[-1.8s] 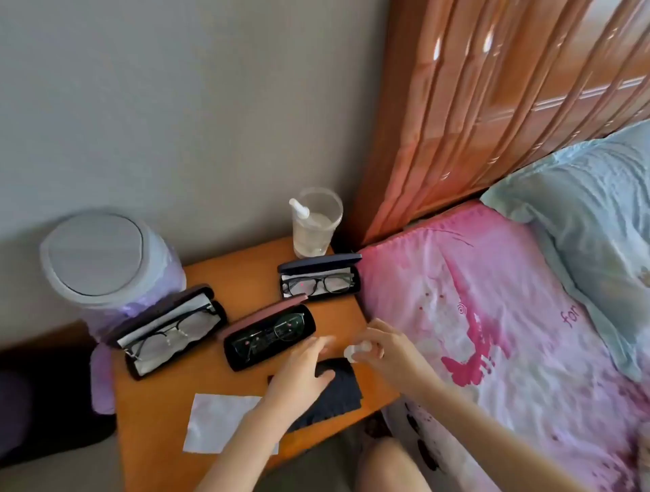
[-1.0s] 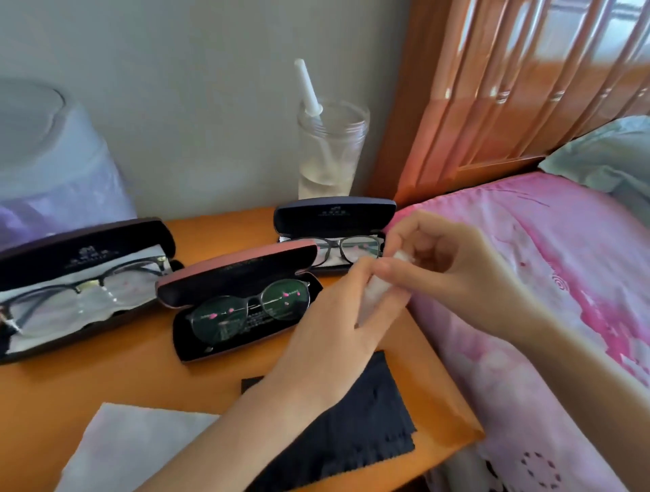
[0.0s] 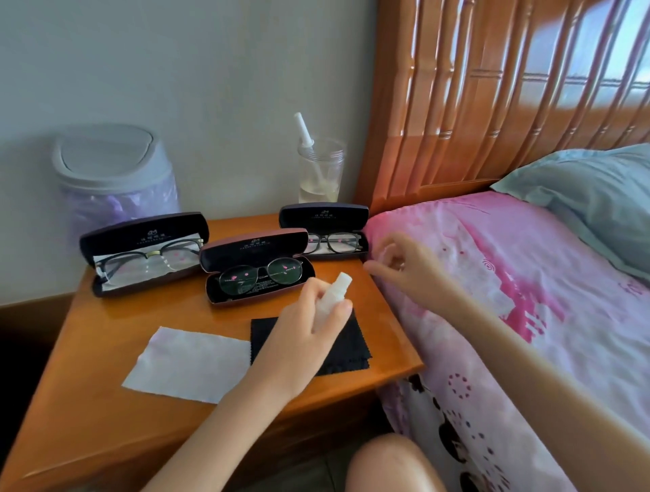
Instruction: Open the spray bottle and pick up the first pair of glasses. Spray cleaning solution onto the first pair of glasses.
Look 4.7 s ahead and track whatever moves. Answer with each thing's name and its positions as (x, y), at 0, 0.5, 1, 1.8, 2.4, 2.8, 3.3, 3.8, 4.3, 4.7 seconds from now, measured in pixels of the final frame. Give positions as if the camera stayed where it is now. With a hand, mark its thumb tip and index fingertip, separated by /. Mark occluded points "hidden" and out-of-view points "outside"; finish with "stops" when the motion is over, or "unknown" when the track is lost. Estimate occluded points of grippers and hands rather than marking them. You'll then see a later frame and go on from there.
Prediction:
white spray bottle: (330, 301) (315, 309) (318, 304) (360, 300) (355, 262) (335, 277) (328, 280) (314, 267) (336, 257) (331, 262)
round black-framed glasses: (262, 274) (262, 274) (262, 274) (269, 271) (272, 270) (249, 280) (234, 279) (216, 258) (189, 263) (195, 261)
left hand: (357, 298)/(347, 302) (332, 312)/(339, 306) (338, 309)/(316, 258) (262, 266)/(259, 252) (261, 264)/(265, 261) (236, 274)/(246, 267) (224, 309)/(204, 254) (205, 285)/(167, 233) (175, 297)/(141, 236) (181, 296)/(147, 238)
right hand: (364, 262)/(373, 257) (336, 297)/(340, 284) (324, 306)/(309, 300) (362, 276)/(348, 275) (325, 239)/(319, 244) (303, 266)/(296, 275) (302, 264)/(289, 269) (288, 242)/(277, 250) (320, 214)/(308, 236) (326, 228)/(304, 234)

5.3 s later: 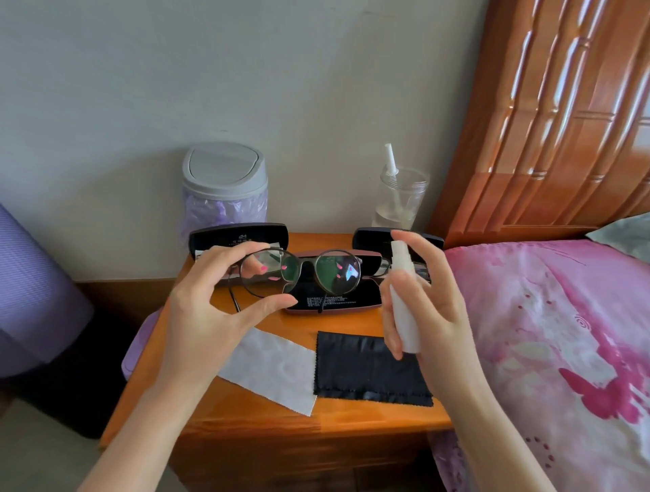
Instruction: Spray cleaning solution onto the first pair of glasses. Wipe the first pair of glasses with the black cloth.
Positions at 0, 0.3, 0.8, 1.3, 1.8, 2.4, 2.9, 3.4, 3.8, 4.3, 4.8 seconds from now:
white spray bottle: (405, 301) (385, 301) (385, 299) (338, 310) (402, 290) (466, 336) stops
round black-framed glasses: (306, 271) (307, 270) (309, 273) (314, 281) (319, 279) (313, 279) (301, 276) (295, 277) (304, 282) (310, 284) (312, 305)
black cleaning cloth: (368, 368) (368, 368) (368, 368) (368, 368) (368, 368) (368, 368) (368, 368) (356, 366) (372, 324) (362, 307) (343, 299)
left hand: (289, 295)/(264, 243) (290, 294)/(266, 243) (296, 300)/(269, 248) (317, 306)/(291, 255) (308, 303)/(283, 259) (298, 306)/(273, 256) (287, 303)/(260, 251) (278, 309)/(252, 255) (291, 312)/(261, 262) (301, 320)/(269, 271) (330, 345)/(288, 290)
right hand: (392, 267)/(389, 229) (363, 298)/(361, 258) (363, 299)/(362, 256) (338, 306)/(332, 263) (401, 286)/(404, 245) (444, 334)/(466, 294) (379, 338)/(373, 322) (377, 338)/(385, 351) (386, 290)/(358, 302) (372, 299)/(355, 274) (347, 291)/(335, 281)

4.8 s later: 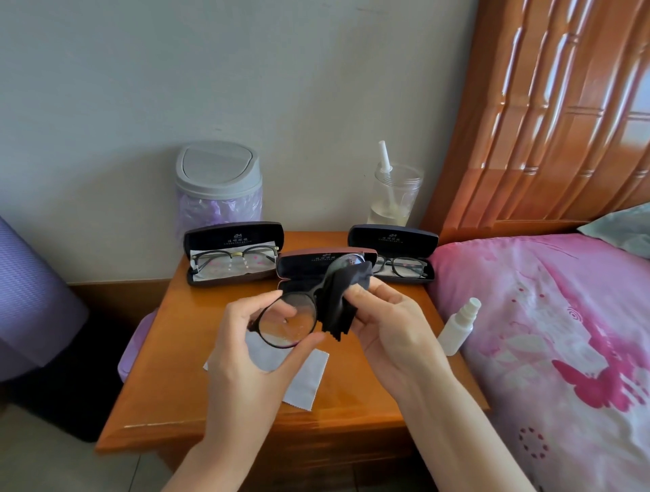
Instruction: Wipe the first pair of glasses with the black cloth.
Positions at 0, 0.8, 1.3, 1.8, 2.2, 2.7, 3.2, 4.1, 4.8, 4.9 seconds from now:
round black-framed glasses: (308, 302) (309, 329) (303, 324) (305, 330) (305, 323) (306, 318) (300, 333) (288, 299) (302, 289) (304, 290)
black cleaning cloth: (338, 295) (334, 310) (326, 306) (326, 290) (326, 305) (332, 311) (323, 296) (333, 323) (308, 340) (314, 339)
left hand: (327, 341)/(284, 287) (322, 325)/(328, 319) (311, 320)/(315, 303) (313, 323)/(317, 313) (310, 321)/(311, 305) (311, 322)/(312, 307) (314, 325)/(316, 314) (281, 298)/(283, 286) (299, 312)/(313, 292) (302, 318)/(314, 291)
right hand: (343, 288)/(331, 278) (327, 297)/(326, 285) (320, 304)/(316, 280) (336, 274)/(324, 267) (330, 300)/(324, 279) (330, 317)/(323, 287) (332, 282)/(325, 272) (353, 318)/(333, 302) (321, 325)/(302, 316) (321, 323)/(305, 312)

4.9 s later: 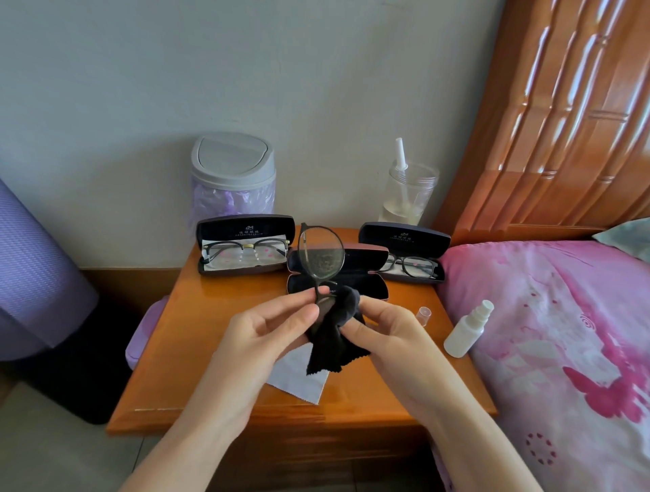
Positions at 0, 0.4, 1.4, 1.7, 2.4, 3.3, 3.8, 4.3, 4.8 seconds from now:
round black-framed glasses: (319, 283) (314, 286) (323, 286) (319, 287) (318, 283) (313, 286) (317, 288) (303, 286) (309, 288)
black cleaning cloth: (334, 331) (336, 337) (334, 345) (336, 339) (328, 341) (331, 348) (317, 356) (323, 347) (318, 344)
left hand: (316, 311)/(329, 285) (317, 317)/(321, 289) (317, 307)/(337, 287) (318, 310)/(336, 287) (315, 303)/(333, 284) (305, 294)/(329, 288) (306, 299)/(328, 291) (287, 291)/(312, 286) (302, 297)/(326, 295)
right hand: (333, 317)/(317, 306) (333, 328)/(318, 321) (322, 323)/(317, 320) (344, 297)/(319, 314) (337, 305)/(312, 312) (342, 309)/(312, 329) (311, 332)/(303, 315) (311, 351)/(306, 336) (323, 307)/(305, 304)

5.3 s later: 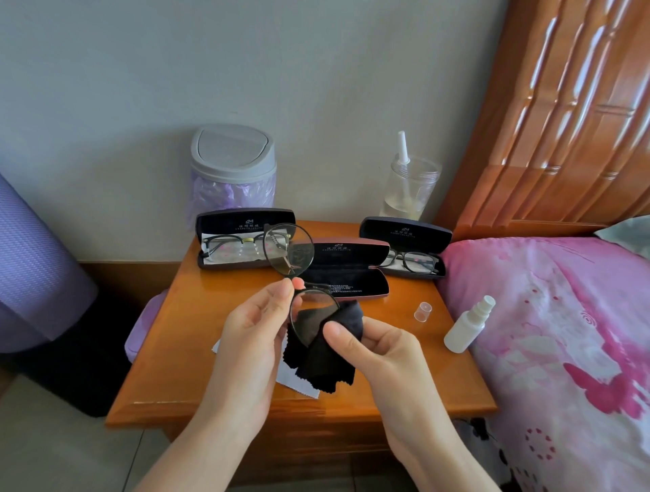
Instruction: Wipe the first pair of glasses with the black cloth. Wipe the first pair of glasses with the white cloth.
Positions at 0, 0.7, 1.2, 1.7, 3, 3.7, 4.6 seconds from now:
round black-framed glasses: (301, 282) (260, 260) (241, 254) (252, 262) (278, 263) (290, 269) (299, 269)
black cleaning cloth: (325, 350) (386, 350) (403, 356) stops
white cleaning cloth: (291, 377) (291, 377) (291, 377) (307, 344) (286, 326) (300, 337) (301, 338)
left hand: (283, 284)/(308, 277) (243, 261)/(266, 260) (222, 251)/(238, 248) (235, 258)/(253, 257) (272, 279)/(294, 277) (284, 281)/(308, 274) (290, 281)/(315, 279)
right hand: (333, 327)/(314, 318) (369, 332)/(381, 342) (311, 328)/(322, 317) (326, 311)/(329, 311) (296, 306)/(302, 284) (287, 306)/(289, 302) (293, 306)/(291, 306)

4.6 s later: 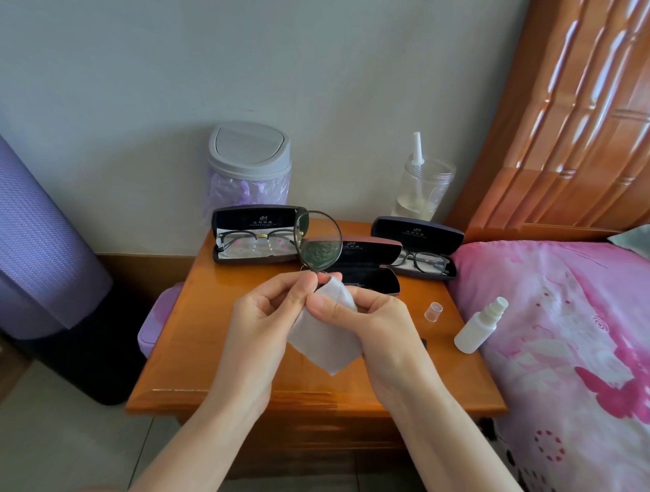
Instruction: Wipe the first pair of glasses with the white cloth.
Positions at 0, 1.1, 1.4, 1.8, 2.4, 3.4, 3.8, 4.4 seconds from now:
white cleaning cloth: (326, 329) (338, 320) (331, 316) (329, 312) (325, 317) (332, 317) (333, 329) (333, 314)
left hand: (310, 275)/(334, 274) (329, 284)/(337, 265) (326, 282)/(333, 272) (311, 272)/(332, 269) (317, 279)/(333, 279) (310, 276)/(326, 275) (302, 274)/(323, 271) (310, 274)/(328, 277)
right hand: (312, 299)/(307, 300) (333, 275)/(315, 294) (325, 302)/(315, 297) (336, 290)/(310, 297) (318, 310)/(307, 304) (320, 298)/(304, 303) (314, 329)/(309, 327) (315, 296)/(311, 301)

